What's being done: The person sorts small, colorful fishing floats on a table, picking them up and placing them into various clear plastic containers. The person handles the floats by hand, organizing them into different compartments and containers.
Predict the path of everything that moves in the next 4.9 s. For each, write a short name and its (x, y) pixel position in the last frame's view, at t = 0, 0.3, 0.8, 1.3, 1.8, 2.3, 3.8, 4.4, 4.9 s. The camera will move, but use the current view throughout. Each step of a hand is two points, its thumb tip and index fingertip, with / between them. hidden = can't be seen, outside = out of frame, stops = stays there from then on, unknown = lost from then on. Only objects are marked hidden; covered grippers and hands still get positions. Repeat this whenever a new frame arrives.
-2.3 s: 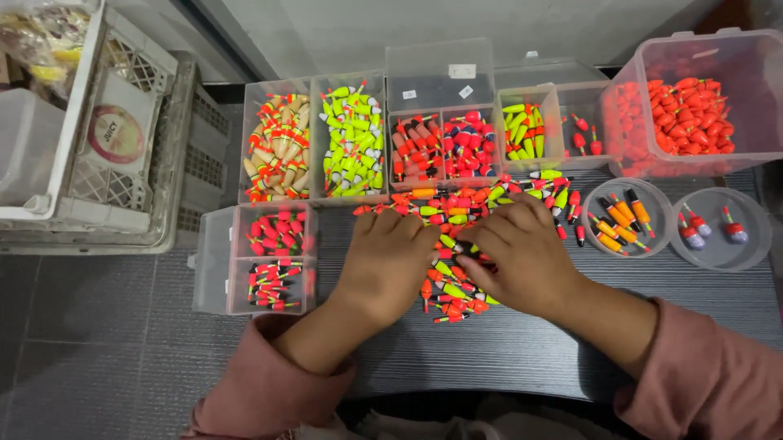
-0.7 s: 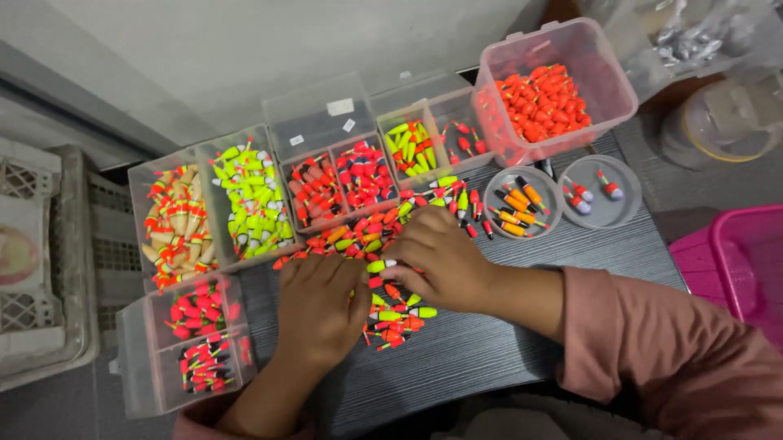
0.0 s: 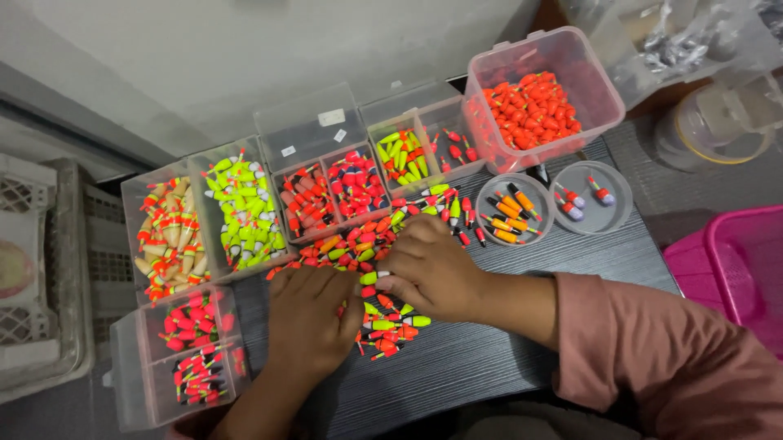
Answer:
yellow float with white end: (372, 277) (369, 273) (381, 273) (376, 274) (380, 277) (303, 250) hidden hidden hidden
left hand: (354, 291)/(356, 290) (350, 289)/(354, 278) (360, 295)/(367, 280) (351, 289)/(361, 276) (353, 292)/(360, 280) (291, 276)/(290, 274) (355, 293)/(347, 287) (372, 288)/(363, 281) (375, 290)/(371, 276)
right hand: (378, 285)/(384, 271) (383, 274)/(377, 261) (387, 265)/(388, 258) (382, 278)/(392, 273) (392, 261)/(420, 282) (389, 264)/(384, 263) (370, 293)/(378, 284) (377, 278)/(387, 275) (382, 281)/(392, 278)

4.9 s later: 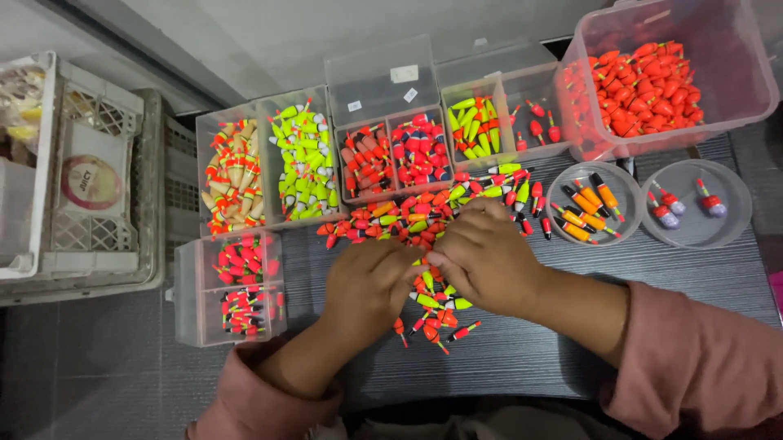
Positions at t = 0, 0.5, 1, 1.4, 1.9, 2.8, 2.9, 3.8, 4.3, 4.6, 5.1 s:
orange float with black end: hidden hidden hidden hidden hidden hidden hidden (416, 220) (419, 240) stops
left hand: (421, 266)/(419, 251) (425, 271)/(418, 252) (416, 273)/(412, 257) (418, 272)/(415, 251) (426, 283)/(421, 261) (398, 257)/(393, 226) (395, 252)/(391, 223) (401, 247)/(399, 227) (400, 247)/(398, 242) stops
right hand: (430, 258)/(440, 256) (430, 264)/(439, 263) (434, 265)/(442, 266) (437, 259)/(451, 273) (439, 262)/(443, 268) (482, 183)/(467, 162) (467, 199)/(451, 183) (436, 227)/(437, 216) (434, 237)/(436, 229) (427, 246)/(427, 227) (428, 243)/(428, 226)

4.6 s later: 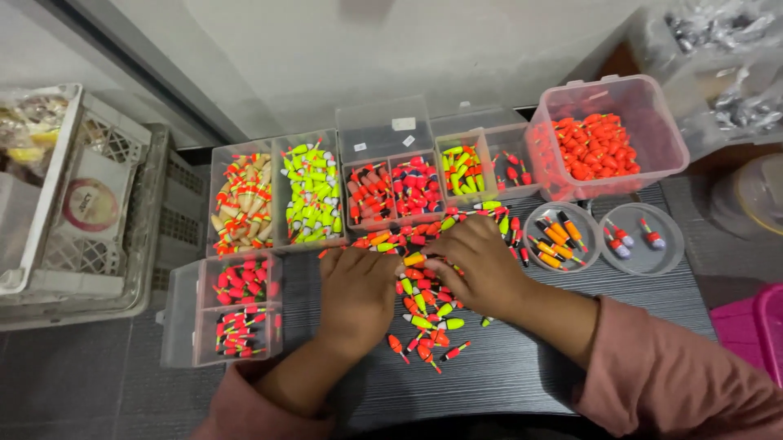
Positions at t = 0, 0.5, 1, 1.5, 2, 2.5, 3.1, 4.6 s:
left hand: (394, 269)/(396, 265) (396, 271)/(400, 266) (403, 272)/(403, 267) (400, 270)/(400, 267) (398, 273)/(402, 268) (399, 271)/(403, 265) (402, 264)/(409, 259) (406, 278)/(408, 265)
right hand: (426, 267)/(426, 251) (427, 265)/(426, 250) (427, 270)/(430, 256) (428, 270)/(430, 250) (432, 264)/(437, 258) (433, 263)/(439, 264) (433, 256)/(443, 256) (455, 269)/(456, 252)

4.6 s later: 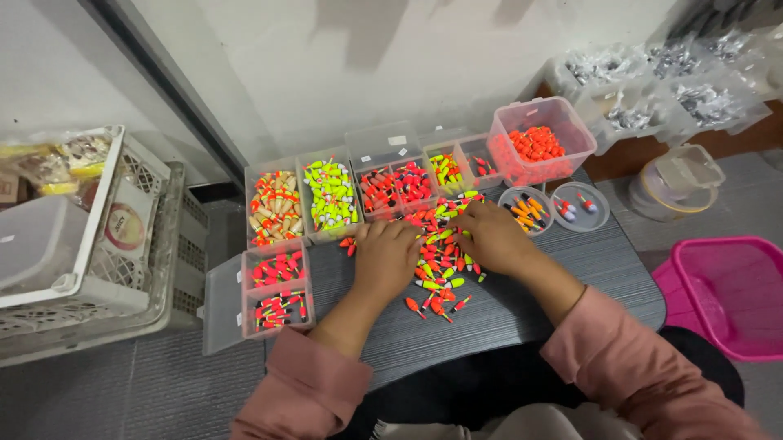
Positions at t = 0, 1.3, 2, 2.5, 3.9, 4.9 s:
right hand: (455, 238)/(454, 226) (437, 245)/(435, 229) (435, 243)/(431, 234) (437, 243)/(435, 232) (438, 246)/(437, 245) (439, 245)/(434, 244)

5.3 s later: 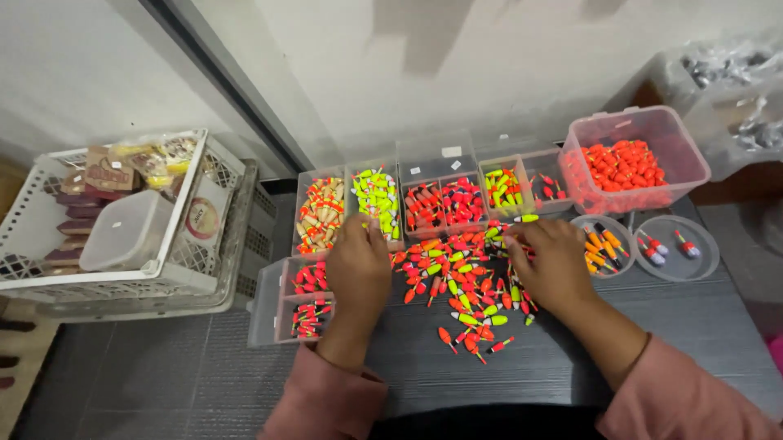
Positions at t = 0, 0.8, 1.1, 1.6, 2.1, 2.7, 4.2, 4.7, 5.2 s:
yellow float with white end: hidden hidden hidden (474, 273) (477, 282) (468, 271) (471, 271) (470, 270) (463, 261)
left hand: (373, 226)/(369, 225) (454, 276)/(451, 262) (459, 277)/(455, 263) (466, 277)/(462, 271) (476, 286)/(472, 280) (465, 279)/(464, 268) (466, 275)/(466, 264) (468, 276)/(468, 253) (463, 271)/(462, 264)
right hand: (509, 244)/(509, 232) (515, 255)/(514, 238) (502, 263)/(499, 243) (474, 278)/(466, 260) (484, 279)/(475, 272) (482, 270)/(481, 273) (489, 267)/(484, 280) (490, 265)/(482, 278) (494, 257)/(486, 264)

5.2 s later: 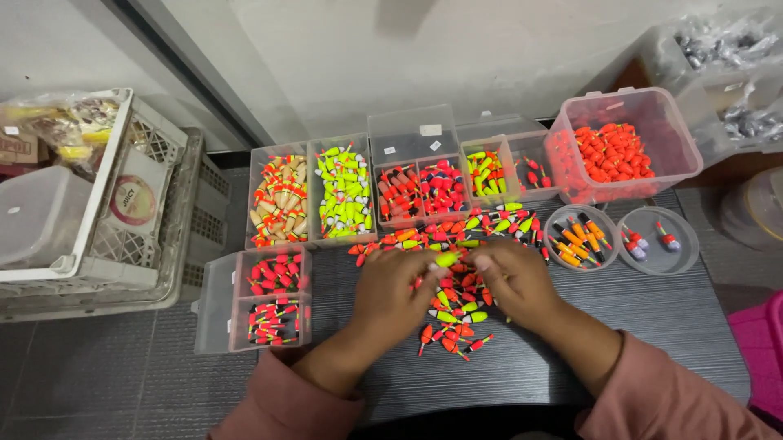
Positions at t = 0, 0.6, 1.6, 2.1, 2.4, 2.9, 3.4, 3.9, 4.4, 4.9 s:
yellow float with white end: hidden hidden (461, 266) (459, 263) (460, 264) (459, 263) (459, 267) (457, 264) (460, 269) (354, 218)
left hand: (444, 272)/(443, 263) (378, 232)/(389, 232) (444, 271)/(452, 264) (440, 268)/(450, 261) (442, 266)/(453, 262) (441, 265)/(452, 262) (442, 268)/(448, 266) (436, 270)/(446, 264) (438, 274)/(449, 265) (353, 221)/(355, 207)
right hand: (478, 255)/(468, 261) (511, 238)/(512, 220) (467, 273)/(466, 259) (464, 271)/(462, 255) (464, 275)/(463, 255) (470, 264)/(463, 257) (469, 267)/(464, 265) (465, 266)/(463, 259) (471, 263)/(472, 279) (460, 265)/(457, 250)

